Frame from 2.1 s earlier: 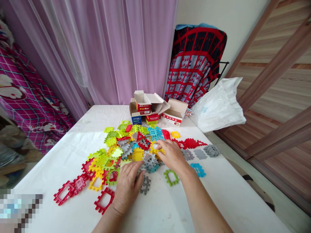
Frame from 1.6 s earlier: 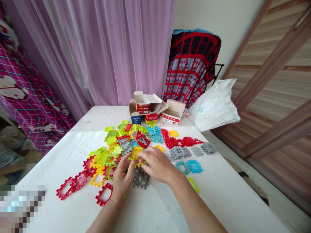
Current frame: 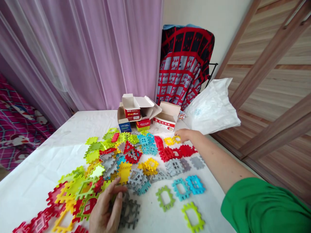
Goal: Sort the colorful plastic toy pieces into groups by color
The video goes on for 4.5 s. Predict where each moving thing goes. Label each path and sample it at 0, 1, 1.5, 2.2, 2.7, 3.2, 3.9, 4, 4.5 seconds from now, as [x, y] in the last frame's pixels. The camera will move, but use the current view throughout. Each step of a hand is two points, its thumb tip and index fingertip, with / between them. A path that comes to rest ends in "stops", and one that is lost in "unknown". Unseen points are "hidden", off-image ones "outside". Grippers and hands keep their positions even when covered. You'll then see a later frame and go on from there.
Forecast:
yellow square tile: [151, 165] [151, 165] [151, 164] [167, 139] stops
yellow triangle piece: hidden hidden hidden [150, 172] [150, 172] [150, 172] [149, 170] [148, 170] [154, 158]

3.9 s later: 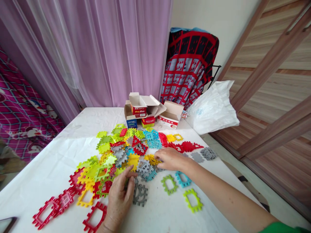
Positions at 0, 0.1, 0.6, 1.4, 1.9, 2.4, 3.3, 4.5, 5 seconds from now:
yellow triangle piece: [155, 161] [155, 161] [159, 151] [168, 132] stops
solid yellow square tile: [149, 158] [149, 158] [149, 158] [149, 158] [149, 158] [151, 154] [152, 153] [185, 135] [184, 135]
left hand: [133, 178]/[132, 167] [132, 178]/[132, 167] [133, 178]/[133, 167] [132, 180]/[132, 168] [133, 178]/[135, 175] [132, 178]/[135, 174] [116, 161]/[114, 152] [118, 164]/[114, 154] [118, 162]/[116, 154]
right hand: [159, 165]/[155, 161] [160, 163]/[155, 161] [167, 150]/[162, 149] [173, 129]/[170, 127] [157, 161]/[149, 158] [156, 155]/[154, 157] [153, 160]/[154, 153] [190, 137]/[181, 133] [187, 137]/[180, 134]

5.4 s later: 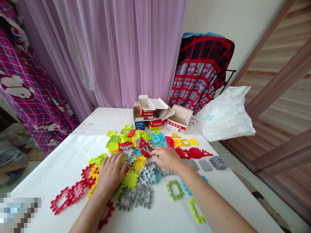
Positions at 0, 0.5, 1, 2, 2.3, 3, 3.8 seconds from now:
solid yellow square tile: [139, 163] [138, 164] [145, 167] [144, 180] [149, 175] [170, 162] [203, 139]
left hand: [126, 161]/[125, 154] [126, 162]/[126, 154] [127, 159]/[125, 150] [146, 171]/[140, 178] [142, 166]/[141, 174] [127, 161]/[127, 156] [127, 163]/[126, 156]
right hand: [155, 156]/[151, 156] [144, 163]/[142, 160] [157, 170]/[151, 169] [144, 191]/[142, 167] [151, 183]/[148, 164] [172, 168]/[171, 151] [202, 140]/[203, 137]

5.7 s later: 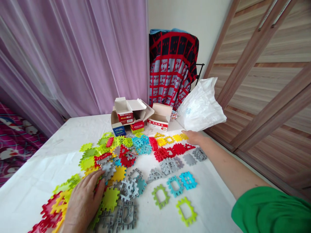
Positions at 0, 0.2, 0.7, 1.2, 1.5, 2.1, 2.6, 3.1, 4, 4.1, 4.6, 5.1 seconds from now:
solid yellow square tile: [119, 173] [119, 173] [119, 173] [119, 176] [124, 171] [119, 185] [122, 183] [127, 197] [132, 191] [134, 192] [181, 134] [178, 136]
left hand: [104, 181]/[104, 172] [104, 180]/[105, 172] [102, 178]/[106, 172] [100, 178]/[105, 172] [103, 177]/[107, 173] [114, 184]/[116, 179] [116, 185]/[118, 179] [123, 192]/[124, 180] [128, 199]/[129, 183] [130, 198]/[131, 183] [91, 178]/[93, 169] [92, 178]/[94, 170]

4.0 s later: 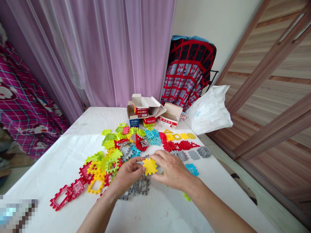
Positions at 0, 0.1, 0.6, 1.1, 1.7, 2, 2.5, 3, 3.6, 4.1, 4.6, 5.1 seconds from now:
solid yellow square tile: [150, 166] [151, 167] [189, 132] [185, 135] stops
lime green square frame piece: hidden hidden hidden hidden hidden hidden [117, 177] [117, 177] [114, 182] [152, 203] [160, 210] [169, 177]
left hand: [149, 168]/[146, 161] [150, 169]/[147, 162] [118, 152]/[117, 147] [118, 153]/[118, 148] [118, 154]/[117, 149] [118, 156]/[122, 151] [128, 205]/[135, 209] [112, 198]/[116, 183] [118, 196]/[121, 190] [152, 201]/[147, 202] [163, 203]/[157, 205] [124, 188]/[125, 180]
right hand: [154, 174]/[150, 160] [155, 174]/[151, 162] [191, 137]/[187, 130] [189, 138]/[184, 132] [190, 138]/[184, 132] [190, 139]/[185, 135] [162, 215]/[153, 216] [157, 216]/[148, 215] [156, 215]/[147, 214] [164, 215]/[160, 191] [164, 223]/[156, 200] [174, 186]/[169, 170]

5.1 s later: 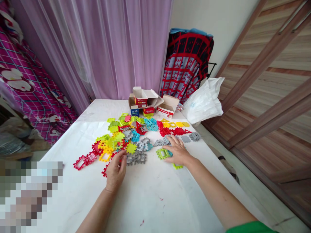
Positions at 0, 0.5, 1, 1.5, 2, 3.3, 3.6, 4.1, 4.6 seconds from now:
solid lime green square tile: [131, 148] [131, 148] [131, 148] [130, 148] [131, 145] [142, 162] [191, 147] stops
left hand: [126, 156]/[126, 152] [124, 156]/[125, 152] [108, 153]/[107, 148] [102, 152]/[102, 147] [106, 151]/[105, 147] [135, 162]/[133, 166] [121, 155]/[122, 157] [117, 153]/[118, 154] [112, 152]/[114, 153]
right hand: [166, 160]/[162, 149] [165, 160]/[160, 148] [161, 156]/[158, 147] [129, 153]/[131, 148] [131, 148]/[130, 149] [148, 168]/[146, 154] [193, 152]/[189, 143] [196, 152]/[189, 145] [197, 154]/[191, 145]

